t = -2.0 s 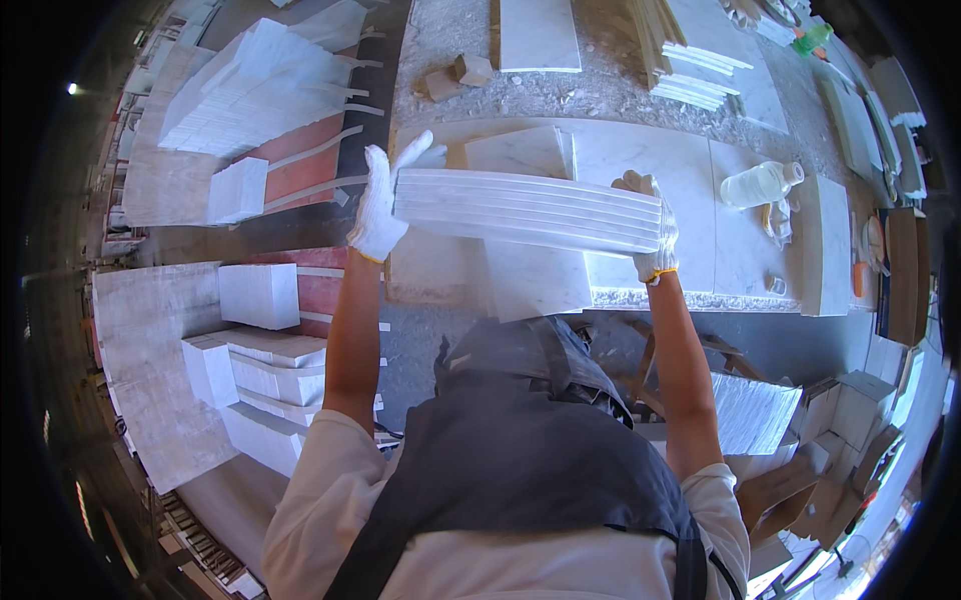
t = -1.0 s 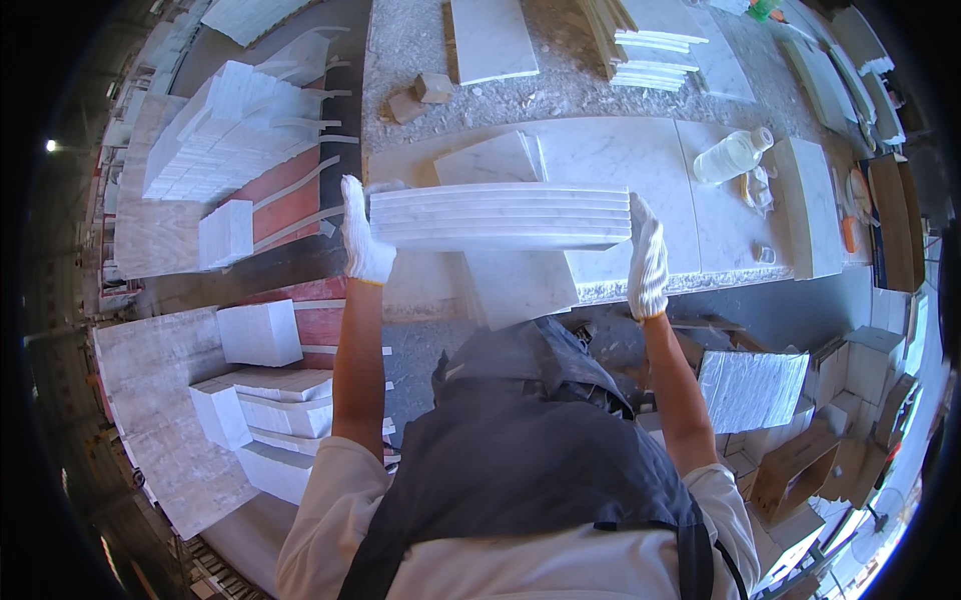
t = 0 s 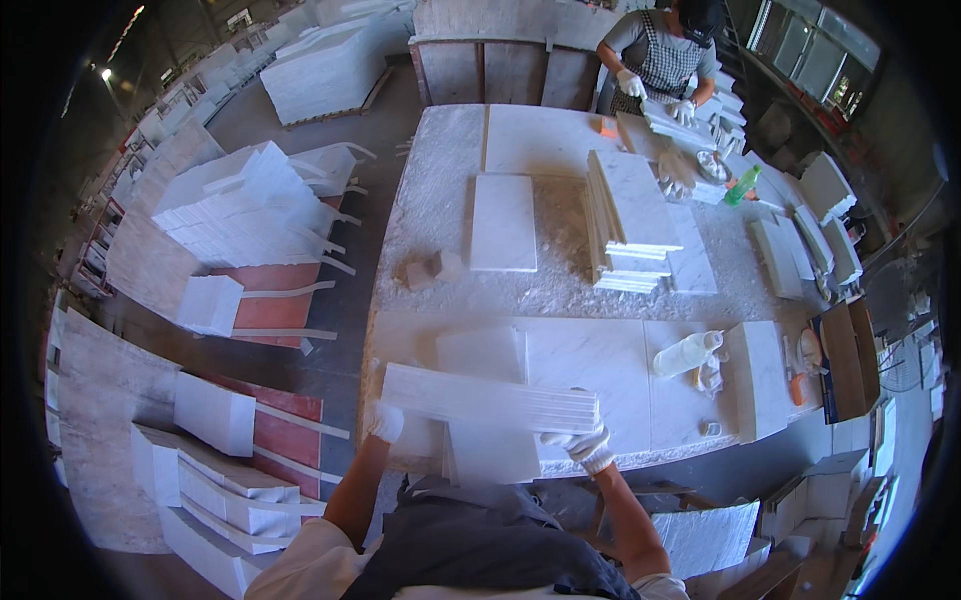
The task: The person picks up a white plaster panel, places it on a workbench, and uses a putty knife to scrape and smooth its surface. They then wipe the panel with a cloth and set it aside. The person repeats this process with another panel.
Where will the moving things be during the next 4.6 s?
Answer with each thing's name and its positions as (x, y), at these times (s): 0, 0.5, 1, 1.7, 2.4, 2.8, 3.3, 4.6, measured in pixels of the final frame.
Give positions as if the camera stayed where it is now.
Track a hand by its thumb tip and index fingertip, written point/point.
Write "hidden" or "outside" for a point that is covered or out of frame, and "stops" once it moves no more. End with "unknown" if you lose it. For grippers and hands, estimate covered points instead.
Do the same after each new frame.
stack of white marble panels: (491, 400) (491, 403) (483, 401) (620, 463) (687, 486) (713, 470) (757, 432) (761, 367)
left hand: (376, 373)/(399, 362) (378, 377)/(394, 363) (363, 354)/(390, 343) (531, 407)/(543, 412) (645, 416)/(634, 406) (667, 406)/(656, 396) (735, 355)/(710, 360) (767, 301)/(738, 304)
right hand: (549, 438)/(565, 405) (541, 432)/(556, 409) (540, 437)/(561, 403) (669, 488)/(679, 465) (719, 524)/(716, 517) (747, 503)/(740, 500) (776, 460)/(772, 459) (771, 426)/(753, 440)

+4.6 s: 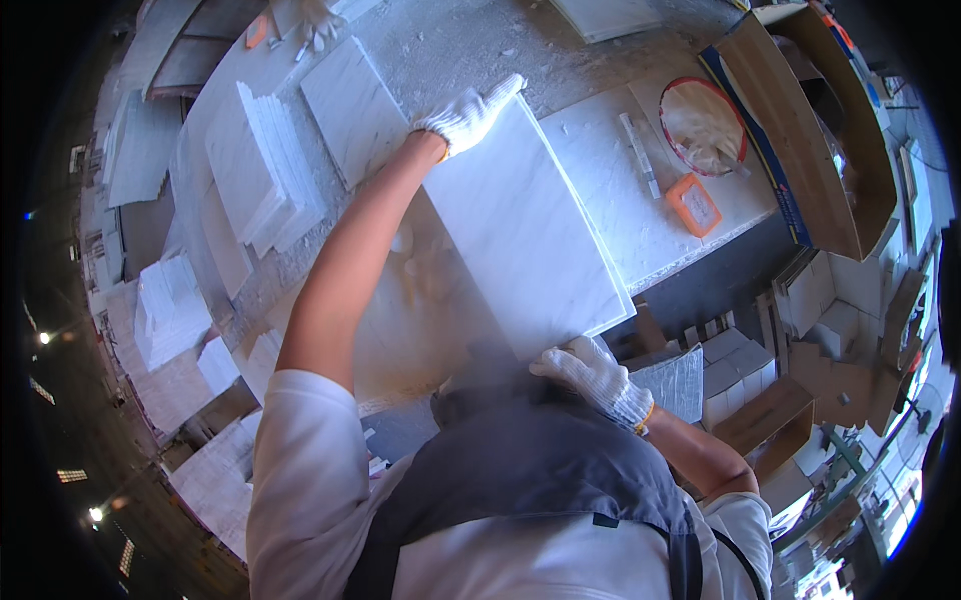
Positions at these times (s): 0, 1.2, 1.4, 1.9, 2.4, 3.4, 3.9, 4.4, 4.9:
left hand: (516, 89)/(489, 109) (549, 209)/(537, 150) (606, 353)/(619, 295) (497, 400)/(499, 386) (493, 398)/(482, 385) (510, 389)/(517, 398) (497, 363)/(491, 359) (533, 342)/(524, 342) (544, 380)/(540, 374)
right hand: (548, 353)/(547, 356) (634, 367)/(616, 362) (639, 350)/(625, 346) (630, 375)/(633, 364) (666, 348)/(669, 334) (683, 353)/(687, 350) (676, 320)/(674, 312) (622, 300)/(625, 282) (620, 327)/(627, 318)

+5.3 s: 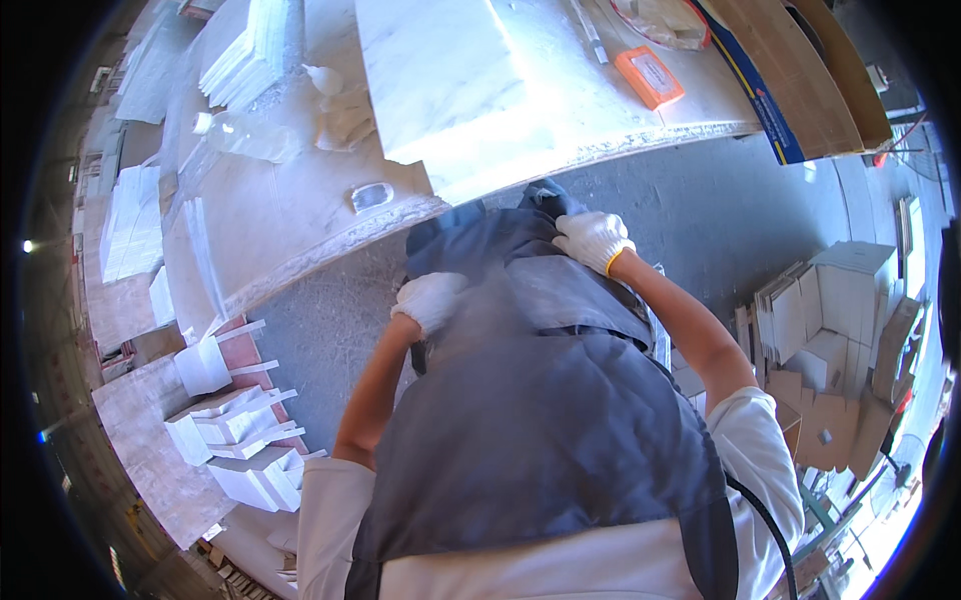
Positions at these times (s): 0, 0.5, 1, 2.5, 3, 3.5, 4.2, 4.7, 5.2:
small white squeeze bottle: (324, 79) (324, 79) (324, 79) (306, 139) (303, 140) (303, 141) (300, 141) (304, 144) (312, 141)
thin metal putty blade: (686, 31) (686, 31) (686, 31) (690, 33) (703, 25) (685, 38) (688, 41) (680, 10) outside
left hand: (467, 292)/(460, 293) (486, 282)/(476, 286) (466, 271)/(457, 270) (322, 130)/(316, 135) (318, 130)/(312, 137) (316, 130)/(312, 137) (316, 131)/(313, 136) (321, 128)/(312, 135) (330, 127)/(317, 135)
right hand: (560, 240)/(569, 238) (566, 234)/(579, 228) (559, 233)/(569, 216) (705, 45)/(717, 33) (725, 38)/(726, 35) (703, 47)/(705, 49) (706, 50)/(705, 51) (708, 27)/(703, 24) outside

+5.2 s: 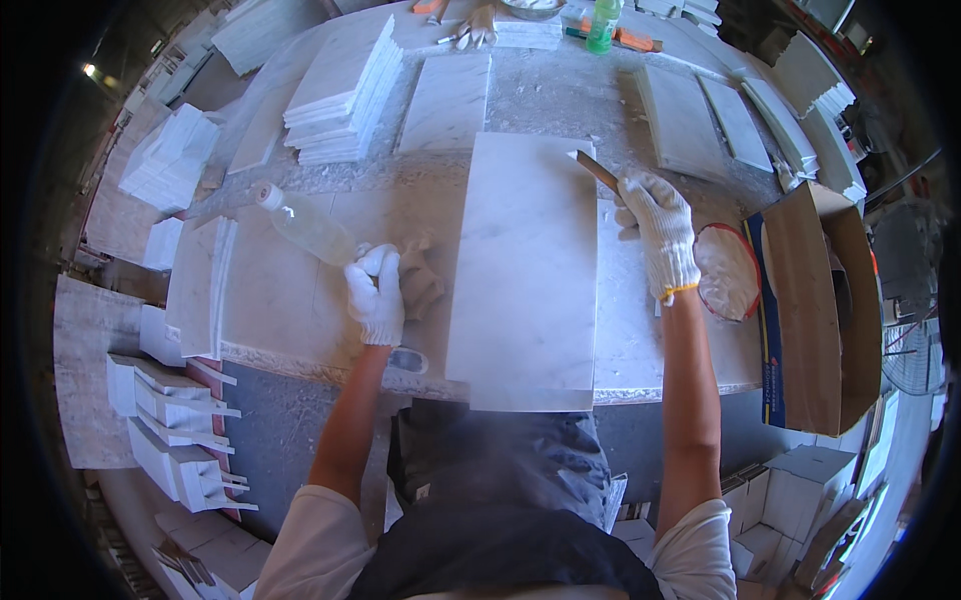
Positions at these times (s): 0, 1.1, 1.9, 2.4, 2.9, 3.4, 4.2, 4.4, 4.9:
small white squeeze bottle: (371, 265) (375, 261) (473, 197) (485, 207) (485, 209) (485, 205) (478, 141) (480, 138) (486, 140)
thin metal putty blade: (598, 171) (649, 168) (583, 166) (549, 157) (542, 154) (536, 151) (505, 240) stops
left hand: (393, 257)/(377, 255) (400, 257)/(379, 251) (503, 222)/(476, 187) (514, 223)/(488, 196) (512, 230)/(487, 199) (513, 221)/(488, 197) (472, 163)/(468, 125) (468, 155)/(473, 122) (474, 151)/(477, 123)
right hand: (626, 179)/(621, 185) (649, 202)/(634, 188) (595, 182)/(592, 156) (560, 169)/(562, 149) (554, 173)/(551, 154) (547, 168)/(544, 150) (524, 285)/(524, 242) stops

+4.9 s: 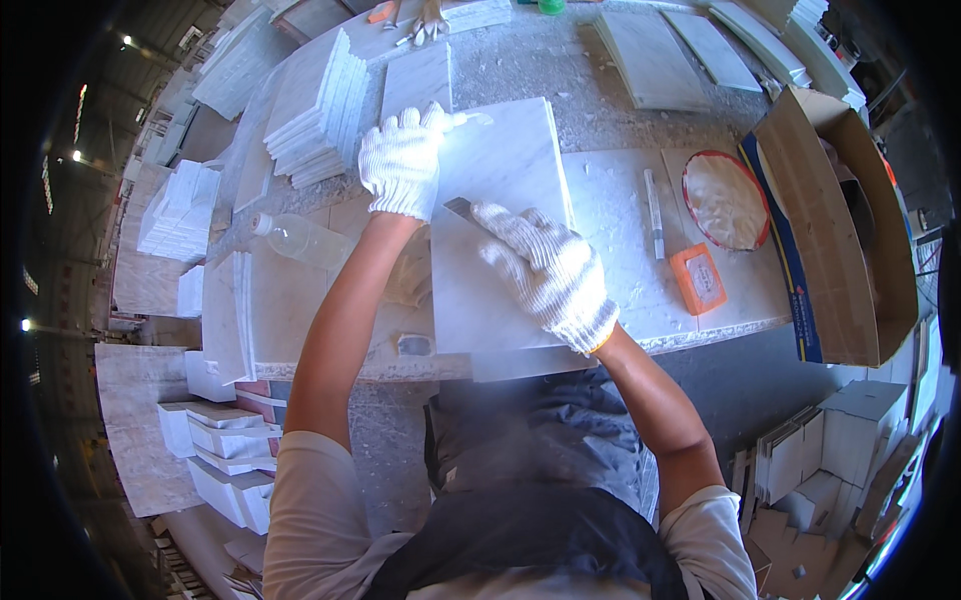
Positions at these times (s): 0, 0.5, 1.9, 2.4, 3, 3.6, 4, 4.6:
small white squeeze bottle: (446, 123) (448, 122) (447, 122) (419, 121) (469, 131) (456, 130) stops
thin metal putty blade: (463, 210) (462, 210) (461, 210) (680, 242) (730, 228) (731, 235) (688, 203) (537, 133)
left hand: (436, 137)/(434, 110) (450, 130)/(432, 121) (438, 131)/(433, 111) (434, 129)/(417, 111) (483, 149)/(458, 124) (475, 146)/(447, 126) (474, 142)/(448, 125) (475, 138)/(453, 124)
right hand: (491, 252)/(484, 210) (487, 251)/(482, 213) (488, 253)/(483, 210) (687, 274)/(698, 239) (733, 242)/(738, 225) (732, 242)/(733, 225) (702, 225)/(701, 198) (558, 152)/(547, 127)

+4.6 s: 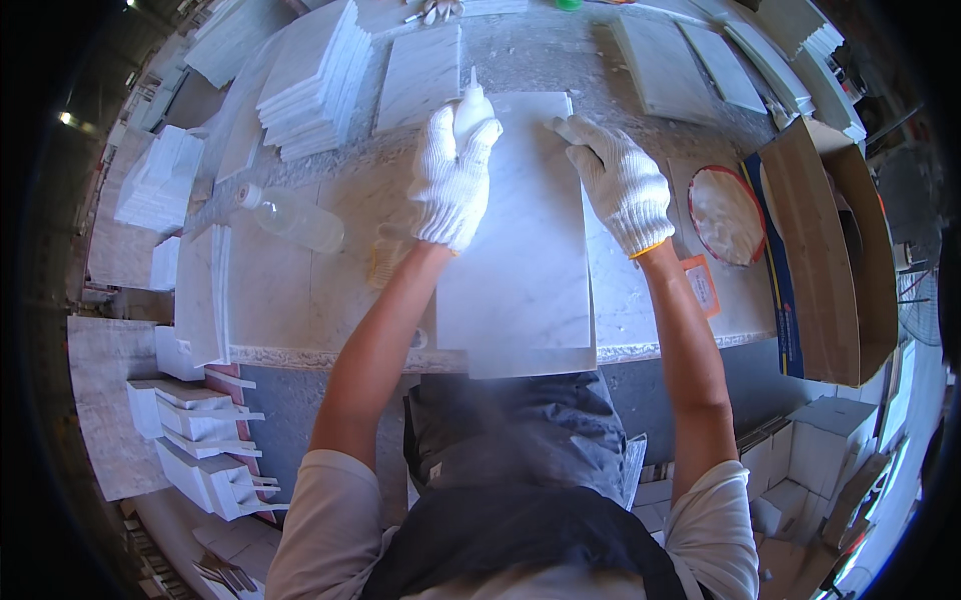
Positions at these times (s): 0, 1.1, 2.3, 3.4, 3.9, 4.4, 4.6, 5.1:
small white squeeze bottle: (473, 109) (466, 108) (487, 106) (505, 116) (507, 117) (507, 117) (507, 117) (377, 140)
thin metal putty blade: (557, 127) (563, 136) (518, 194) (474, 241) (474, 241) (475, 239) (473, 239) (706, 272)
left hand: (494, 124)/(469, 108) (490, 122)/(464, 113) (499, 124)/(477, 99) (494, 125)/(492, 103) (496, 126)/(493, 106) (496, 123)/(493, 104) (499, 124)/(494, 103) (398, 149)/(384, 132)
right hand: (578, 150)/(568, 124) (571, 152)/(573, 130) (538, 241)/(538, 199) (504, 292)/(502, 243) (501, 292)/(501, 241) (500, 292)/(500, 242) (502, 292)/(502, 244) (707, 301)/(713, 270)

